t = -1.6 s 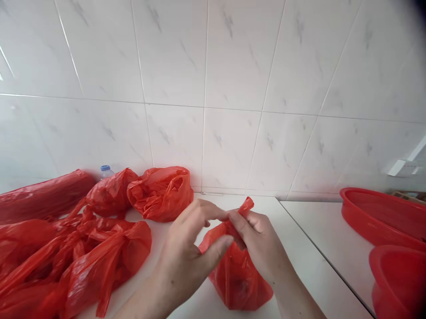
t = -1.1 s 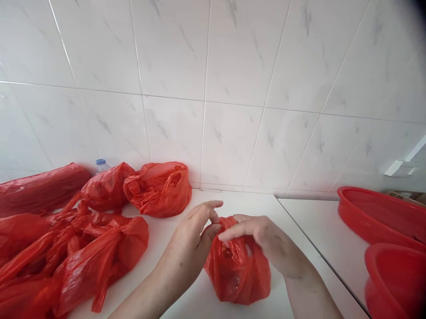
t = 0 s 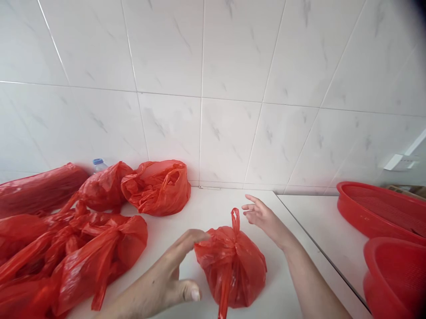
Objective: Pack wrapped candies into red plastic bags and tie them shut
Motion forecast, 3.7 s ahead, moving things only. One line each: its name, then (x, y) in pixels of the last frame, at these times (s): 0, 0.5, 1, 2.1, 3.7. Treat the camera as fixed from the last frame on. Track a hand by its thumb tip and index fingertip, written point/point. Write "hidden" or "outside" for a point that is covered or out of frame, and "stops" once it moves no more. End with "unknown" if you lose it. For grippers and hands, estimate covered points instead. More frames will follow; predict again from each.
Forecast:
red plastic bag with candies: (233, 266) (229, 262) (225, 260) (228, 270) hidden

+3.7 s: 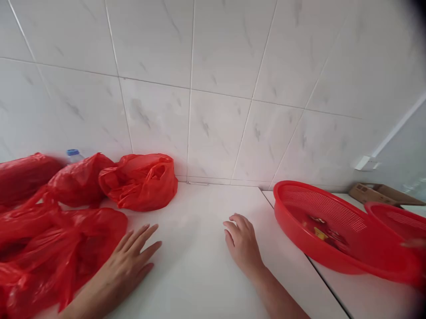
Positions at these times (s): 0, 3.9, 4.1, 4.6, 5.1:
red plastic bag: hidden hidden (188, 178) (198, 203) (224, 203)
bunch of empty red plastic bags: (136, 182) hidden (160, 198) (165, 204) (154, 188)
right hand: (232, 231)/(223, 226) (131, 229)/(140, 201) (165, 231)/(159, 234) (200, 222)/(198, 216) (226, 208)/(222, 219)

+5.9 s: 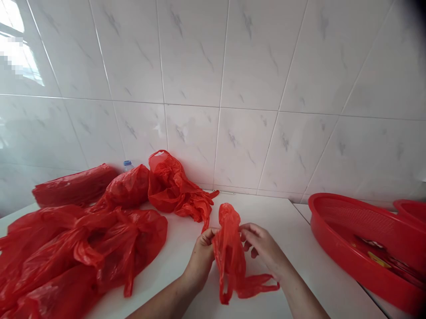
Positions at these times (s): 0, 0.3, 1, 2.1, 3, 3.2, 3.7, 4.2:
red plastic bag: (231, 253) (221, 243) (248, 260) (238, 241) (249, 269) (248, 274) (258, 292) (268, 304)
left hand: (227, 236)/(232, 237) (212, 227)/(214, 228) (233, 248)/(229, 249) (266, 254)/(269, 259) (223, 276)/(235, 269) (233, 277)/(247, 275) (232, 278)/(249, 266) unknown
right hand: (242, 231)/(236, 234) (243, 245)/(242, 241) (270, 218)/(271, 219) (279, 246)/(269, 246) (272, 273)/(264, 266) (264, 277)/(254, 262) (284, 283)/(269, 260) (279, 256)/(274, 252)

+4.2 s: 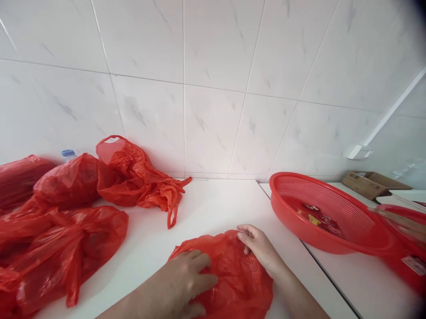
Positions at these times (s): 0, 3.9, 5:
red plastic bag: (228, 275) (205, 251) (203, 249)
handful of red and yellow wrapped candies: (315, 217) (340, 242) (198, 248)
right hand: (239, 232)/(236, 229) (321, 199)/(314, 201) (323, 255)/(313, 245)

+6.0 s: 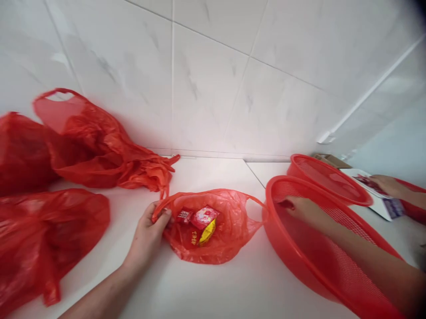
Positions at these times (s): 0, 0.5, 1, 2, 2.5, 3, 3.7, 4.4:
red plastic bag: (208, 227) (207, 227) (209, 228) (234, 229) (222, 217) (223, 215) (220, 213) (215, 217)
small handful of red wrapped candies: (286, 205) (208, 218) (208, 218) hidden hidden hidden hidden hidden
left hand: (173, 208)/(170, 210) (171, 209)/(171, 210) (161, 182)/(159, 204) (179, 142)/(167, 127) (207, 189)/(219, 175) (203, 168)/(201, 179) (201, 179)/(204, 190) (192, 216)/(191, 186)
right hand: (284, 201)/(284, 203) (223, 203)/(224, 182) (245, 190)/(257, 197) (276, 139)/(252, 136) (211, 161)/(215, 183) (222, 174)/(206, 175) (216, 160)/(207, 160) (236, 185)/(226, 174)

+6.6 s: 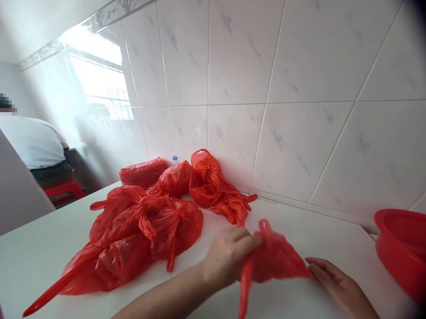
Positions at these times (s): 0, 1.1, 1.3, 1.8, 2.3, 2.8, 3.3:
red plastic bag: (274, 257) (172, 215) stops
red plastic bag: hidden (229, 197) (227, 196) (283, 201) (296, 245) (301, 252) (314, 250)
left hand: (264, 256)/(260, 244) (237, 187)/(236, 180) (232, 181)/(230, 175) (255, 195)/(260, 199) (266, 226)/(264, 228) (275, 234)/(271, 217) (278, 240)/(271, 249)

